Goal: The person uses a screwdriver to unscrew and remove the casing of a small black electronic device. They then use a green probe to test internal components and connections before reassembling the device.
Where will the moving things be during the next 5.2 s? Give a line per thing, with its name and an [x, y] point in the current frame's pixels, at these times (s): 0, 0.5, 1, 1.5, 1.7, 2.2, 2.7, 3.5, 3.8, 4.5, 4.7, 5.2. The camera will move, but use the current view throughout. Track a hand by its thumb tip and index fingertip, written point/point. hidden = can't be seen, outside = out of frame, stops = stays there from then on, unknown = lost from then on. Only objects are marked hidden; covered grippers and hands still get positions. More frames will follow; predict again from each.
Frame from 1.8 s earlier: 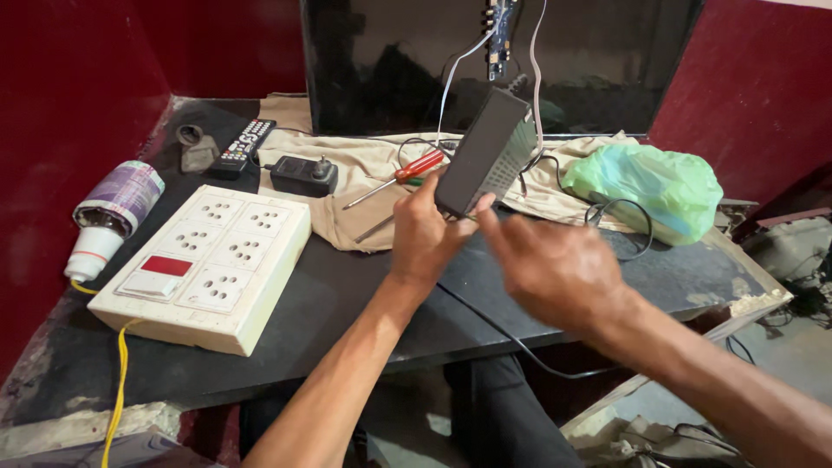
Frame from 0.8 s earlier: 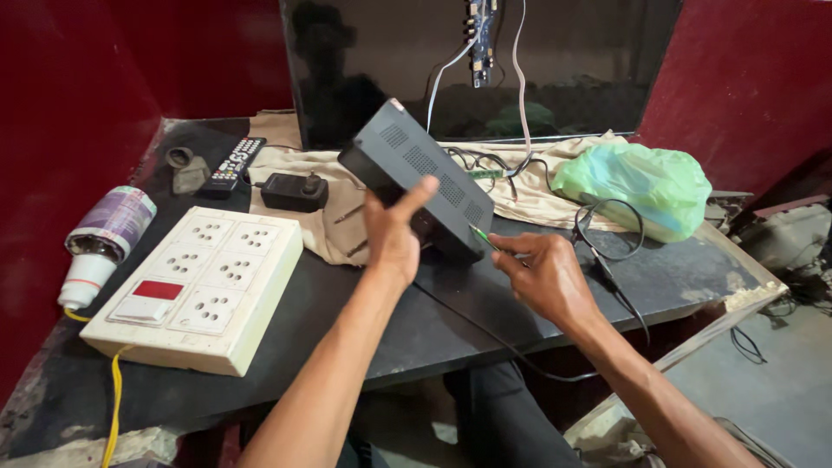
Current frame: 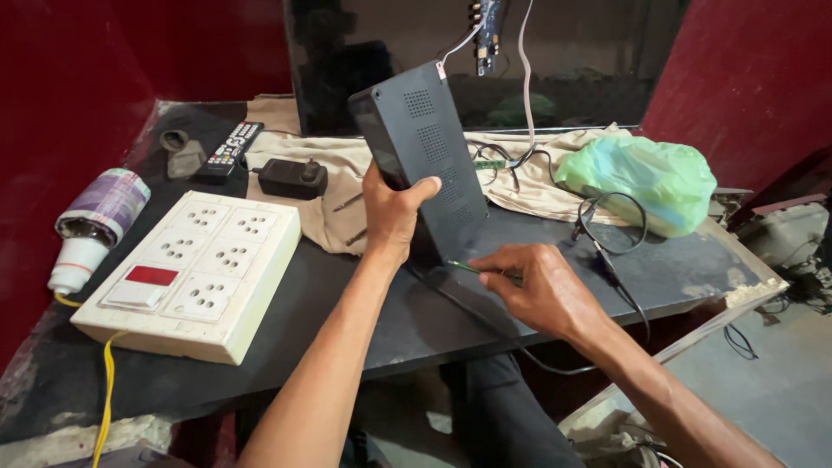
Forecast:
black set-top box: [421, 159] [455, 154] [425, 150] [428, 152] [425, 151] [416, 148] [415, 145] [417, 146] [416, 147] [422, 142] [409, 149] [407, 146]
green screwdriver: [491, 272] [484, 273] [482, 274] [479, 275] [478, 275] [489, 275] [471, 273] [457, 253] [456, 245] stops
left hand: [437, 179]/[421, 151] [467, 198]/[457, 186] [447, 183]/[437, 169] [444, 185]/[441, 171] [433, 186]/[434, 167] [424, 183]/[421, 167] [421, 183]/[420, 165] [433, 185]/[425, 165] [434, 182]/[431, 166] [432, 185]/[430, 168] [425, 179]/[419, 161] [426, 177]/[422, 165]
right hand: [484, 280]/[474, 263] [478, 256]/[466, 278] [461, 272]/[459, 252] [476, 271]/[459, 261] [485, 282]/[462, 263] [492, 287]/[476, 265] [470, 279]/[461, 264] [463, 255]/[460, 262] [451, 256]/[458, 256] [457, 252]/[462, 240] [444, 249]/[467, 252] [457, 244]/[463, 234]

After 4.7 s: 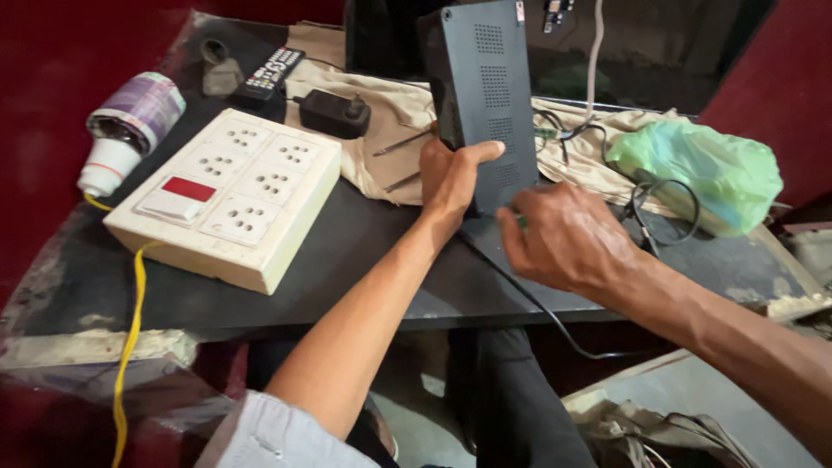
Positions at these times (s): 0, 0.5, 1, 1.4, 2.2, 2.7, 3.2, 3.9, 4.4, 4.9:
black set-top box: [481, 107] [478, 103] [484, 98] [474, 110] [479, 113] [482, 109] [487, 111] [491, 109] [503, 115] [504, 116]
green screwdriver: [517, 218] [521, 215] [522, 213] [523, 212] [523, 220] [519, 220] [519, 222] [633, 228] [652, 216] [640, 218]
left hand: [495, 142]/[486, 122] [494, 140]/[489, 127] [496, 143]/[488, 128] [490, 143]/[487, 133] [496, 148]/[491, 134] [497, 147]/[492, 136] [499, 152]/[497, 138] [491, 156]/[494, 137] [497, 160]/[503, 138] [499, 161]/[506, 139]
right hand: [506, 222]/[529, 229] [520, 219]/[525, 209] [529, 227]/[520, 216] [525, 202]/[528, 215] [528, 227]/[522, 218] [524, 229]/[523, 224] [521, 238]/[521, 225] [634, 239]/[629, 213] [653, 220]/[646, 203] [643, 222]/[634, 210]

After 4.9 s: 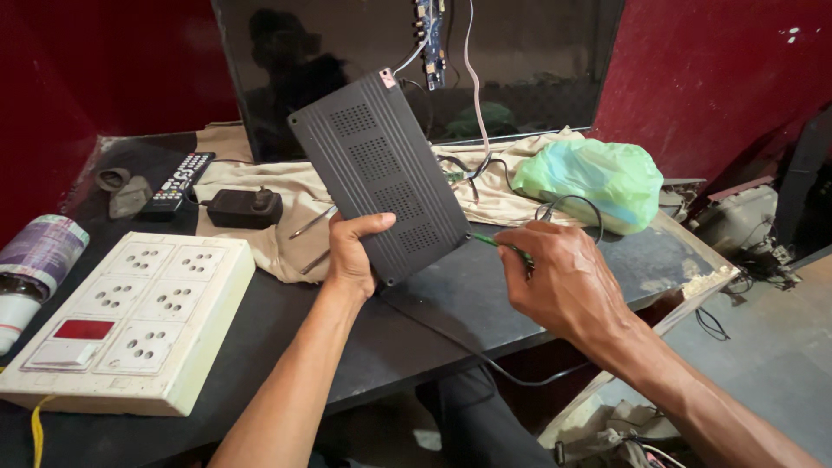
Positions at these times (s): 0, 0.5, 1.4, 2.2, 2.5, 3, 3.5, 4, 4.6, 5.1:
black set-top box: [380, 178] [383, 184] [375, 182] [375, 181] [376, 181] [368, 181] [362, 169] [384, 167] [417, 192] [431, 193]
green screwdriver: [504, 247] [476, 243] [457, 236] [459, 231] [467, 233] [463, 228] [482, 238] [518, 257] stops
left hand: [384, 219]/[390, 195] [398, 218]/[398, 200] [393, 223]/[396, 205] [395, 221]/[398, 204] [395, 222]/[397, 206] [388, 221]/[393, 204] [376, 220]/[384, 191] [407, 229]/[406, 189] [432, 251]/[409, 163] [435, 255]/[411, 163]
right hand: [506, 251]/[500, 241] [480, 241]/[477, 234] [470, 236]/[485, 232] [478, 229]/[479, 228] [465, 233]/[484, 223] [500, 229]/[483, 224] [494, 245]/[496, 232] [399, 263]/[454, 157] [446, 278]/[452, 190] [450, 281]/[454, 193]

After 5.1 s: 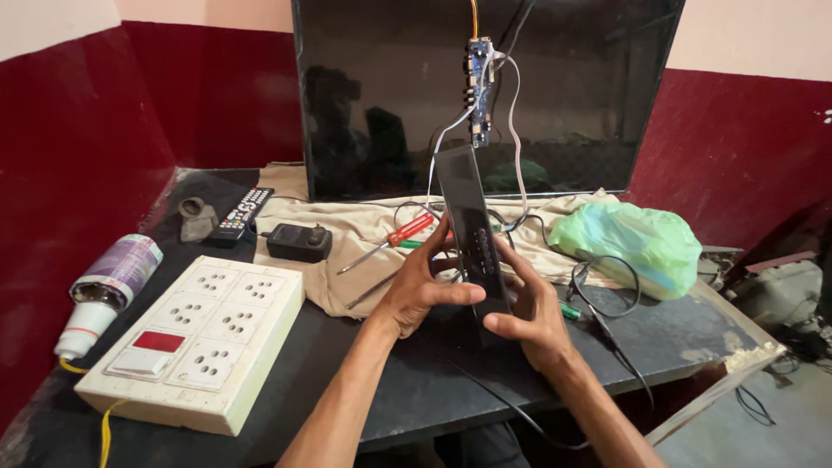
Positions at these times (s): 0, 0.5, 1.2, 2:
black set-top box: [474, 239] [485, 230] [501, 244] [499, 263]
left hand: [476, 298]/[456, 210] [486, 281]/[457, 209] [468, 290]/[463, 227] [478, 280]/[489, 257]
right hand: [490, 324]/[495, 240] [513, 289]/[493, 251] [564, 250]/[502, 245] [572, 254]/[492, 264]

